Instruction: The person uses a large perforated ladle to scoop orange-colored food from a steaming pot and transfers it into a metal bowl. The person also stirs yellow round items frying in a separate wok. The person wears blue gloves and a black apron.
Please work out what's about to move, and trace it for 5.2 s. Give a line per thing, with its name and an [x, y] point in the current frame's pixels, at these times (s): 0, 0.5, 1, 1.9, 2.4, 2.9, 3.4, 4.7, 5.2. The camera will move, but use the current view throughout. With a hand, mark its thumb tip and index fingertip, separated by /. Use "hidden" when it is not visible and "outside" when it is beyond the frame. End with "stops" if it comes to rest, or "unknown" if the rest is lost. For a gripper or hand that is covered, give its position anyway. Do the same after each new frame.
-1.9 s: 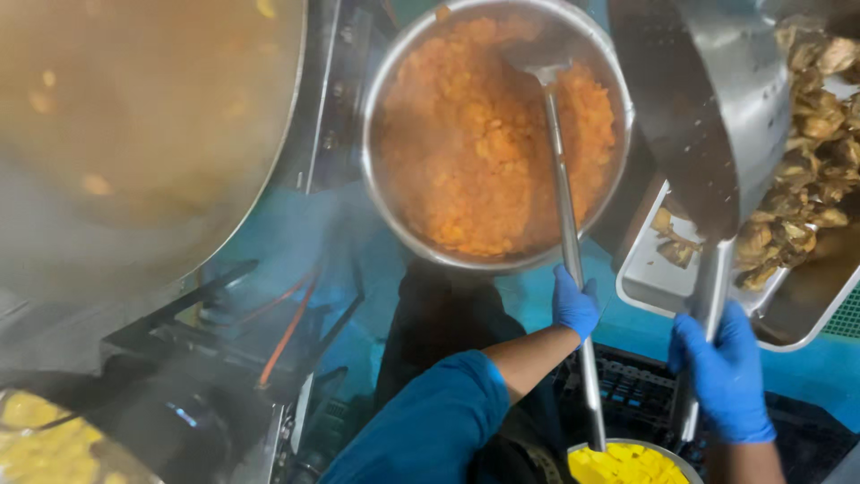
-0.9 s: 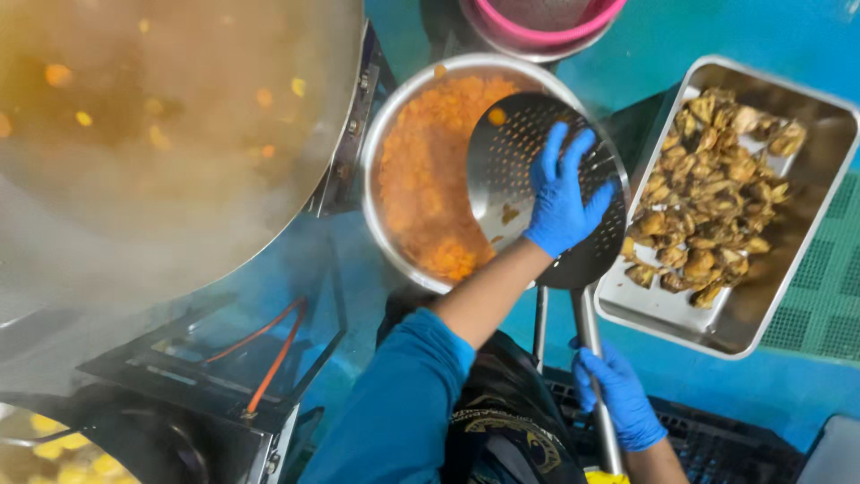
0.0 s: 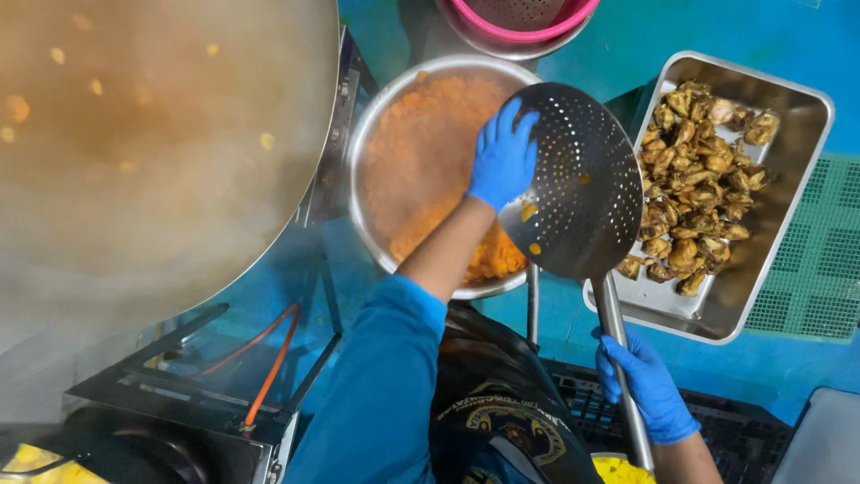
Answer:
large perforated metal ladle: [578, 215] [595, 200] [596, 202] [588, 206] [606, 187] [562, 168] outside outside outside
left hand: [528, 149]/[528, 118] [523, 206]/[522, 197] [552, 210]/[551, 206] [514, 163]/[527, 126] [544, 227]/[551, 196] [458, 237]/[461, 230] [365, 288]/[369, 267] [86, 318]/[114, 284] [53, 299]/[68, 261]
right hand: [606, 341]/[593, 335] [621, 333]/[603, 323] [623, 338]/[606, 328] [611, 340]/[595, 330] [623, 332]/[606, 320] [607, 328]/[597, 310] [361, 103]/[378, 108] [61, 100]/[71, 98] outside

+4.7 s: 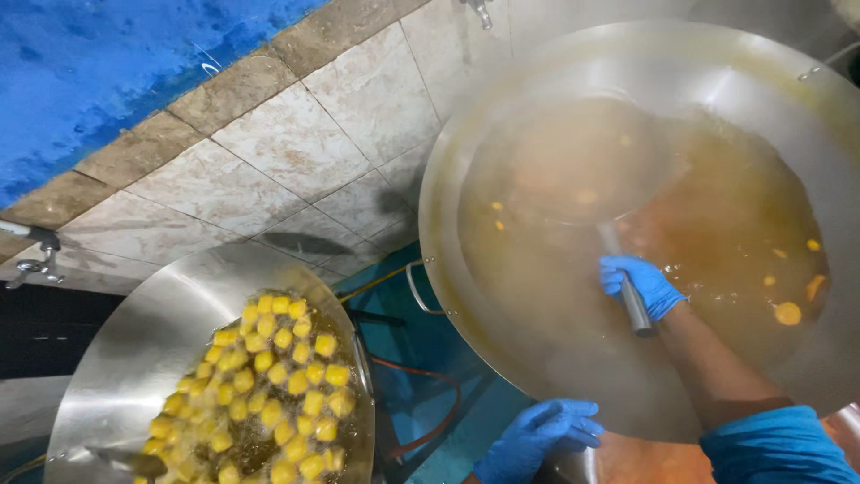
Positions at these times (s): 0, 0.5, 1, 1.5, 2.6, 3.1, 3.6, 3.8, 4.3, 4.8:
large perforated metal ladle: [591, 186] [555, 171] [639, 283] outside [800, 396] outside outside outside outside outside
left hand: [569, 418]/[590, 411] [553, 378]/[567, 359] [657, 372]/[672, 377] [775, 477]/[788, 449] outside outside outside outside outside outside
right hand: [606, 260]/[612, 263] [582, 257]/[588, 260] [666, 407]/[661, 408] outside outside outside outside outside outside outside

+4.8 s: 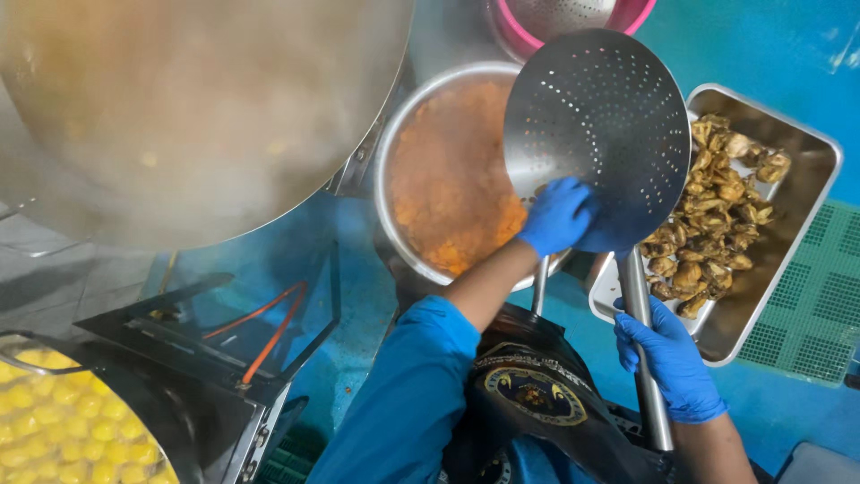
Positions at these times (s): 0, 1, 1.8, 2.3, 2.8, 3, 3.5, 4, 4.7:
large perforated metal ladle: [606, 181] [596, 176] [547, 68] outside [296, 37] [277, 70] [164, 126] [94, 115] [156, 111]
left hand: [589, 209]/[590, 195] [654, 181]/[650, 162] [446, 256]/[448, 241] [387, 266]/[391, 246] [368, 257]/[372, 237] [372, 265]/[376, 244] [358, 288]/[361, 264] [320, 295]/[335, 260] [271, 180]/[290, 162]
right hand: [621, 318]/[617, 309] [617, 317]/[607, 308] [593, 264]/[591, 257] outside [399, 89]/[411, 93] [375, 110]/[384, 113] [278, 155]/[285, 158] [228, 165]/[231, 165] [287, 207]/[293, 218]

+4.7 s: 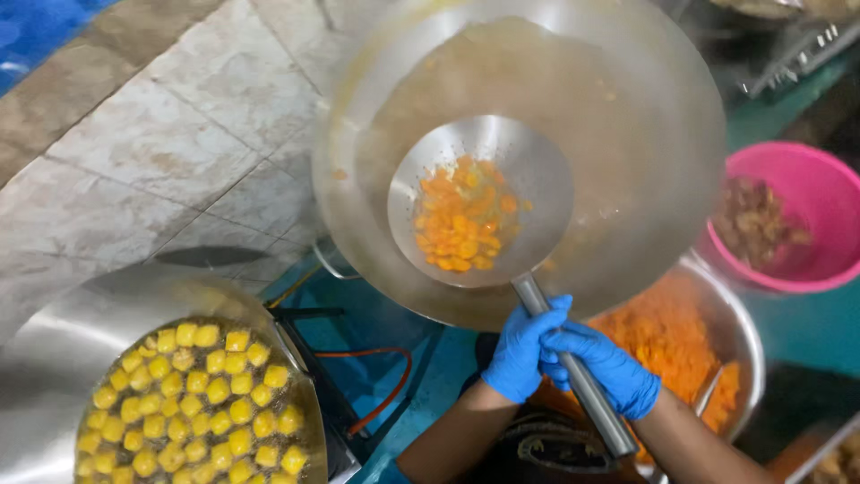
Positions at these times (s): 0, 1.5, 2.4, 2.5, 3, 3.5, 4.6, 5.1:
large perforated metal ladle: [494, 229] [472, 130] [754, 319] [735, 341] [699, 369] [703, 389] [739, 381] [737, 376]
left hand: [555, 309]/[562, 299] [489, 234]/[498, 229] [730, 470]/[738, 448] [699, 468]/[696, 450] [644, 418]/[633, 411] [680, 340]/[669, 302] [660, 346]/[668, 334] [711, 404]/[714, 398]
right hand: [552, 332]/[547, 342] [633, 426]/[630, 436] [715, 477]/[713, 458] [702, 481]/[712, 472] [680, 483]/outside outside outside outside

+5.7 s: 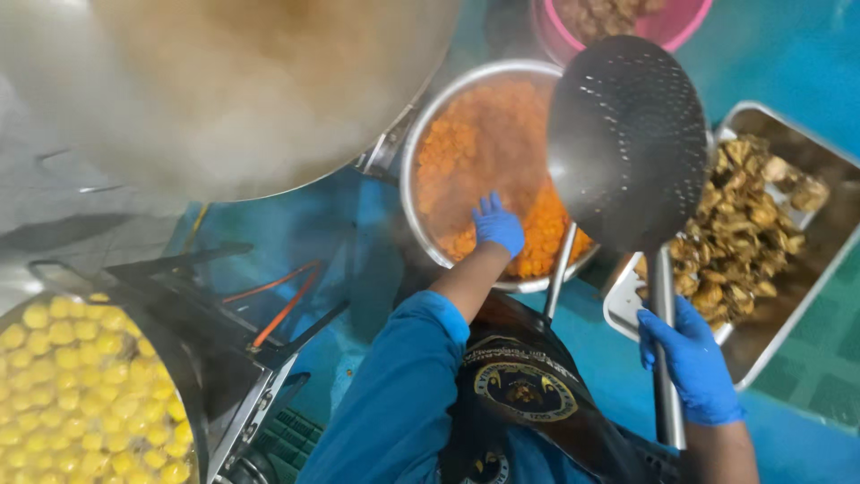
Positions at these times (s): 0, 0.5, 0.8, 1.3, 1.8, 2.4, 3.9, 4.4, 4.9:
large perforated metal ladle: [637, 181] outside outside outside [281, 12] outside outside outside outside
left hand: [520, 225]/[510, 197] [473, 236]/[465, 241] [457, 245]/[462, 236] [406, 252]/[416, 234] [390, 243]/[402, 222] [349, 224]/[365, 198] outside [283, 28]/[290, 38] [462, 154]/[458, 138]
right hand: [645, 319]/[644, 310] [645, 191]/[656, 191] outside outside [366, 87]/[381, 88] [276, 76]/[280, 74] [502, 235]/[501, 243] [564, 251]/[561, 265] [519, 222]/[503, 227]

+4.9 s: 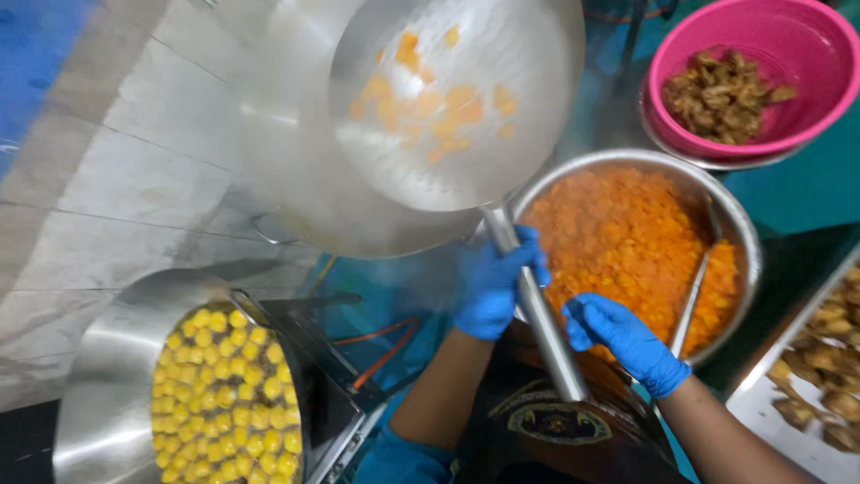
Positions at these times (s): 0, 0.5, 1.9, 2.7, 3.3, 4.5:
large perforated metal ladle: [466, 121] [716, 177] [694, 249] [685, 242] [698, 228] [469, 72]
left hand: [530, 249]/[527, 236] [640, 316]/[652, 304] [626, 278]/[628, 271] [620, 278]/[623, 276] [569, 269]/[562, 248] [515, 290]/[524, 277]
right hand: [589, 311]/[574, 316] [681, 340]/[695, 332] [718, 386]/[717, 387] [712, 384]/[714, 383] [728, 378]/[734, 373] [532, 124]/[546, 127]

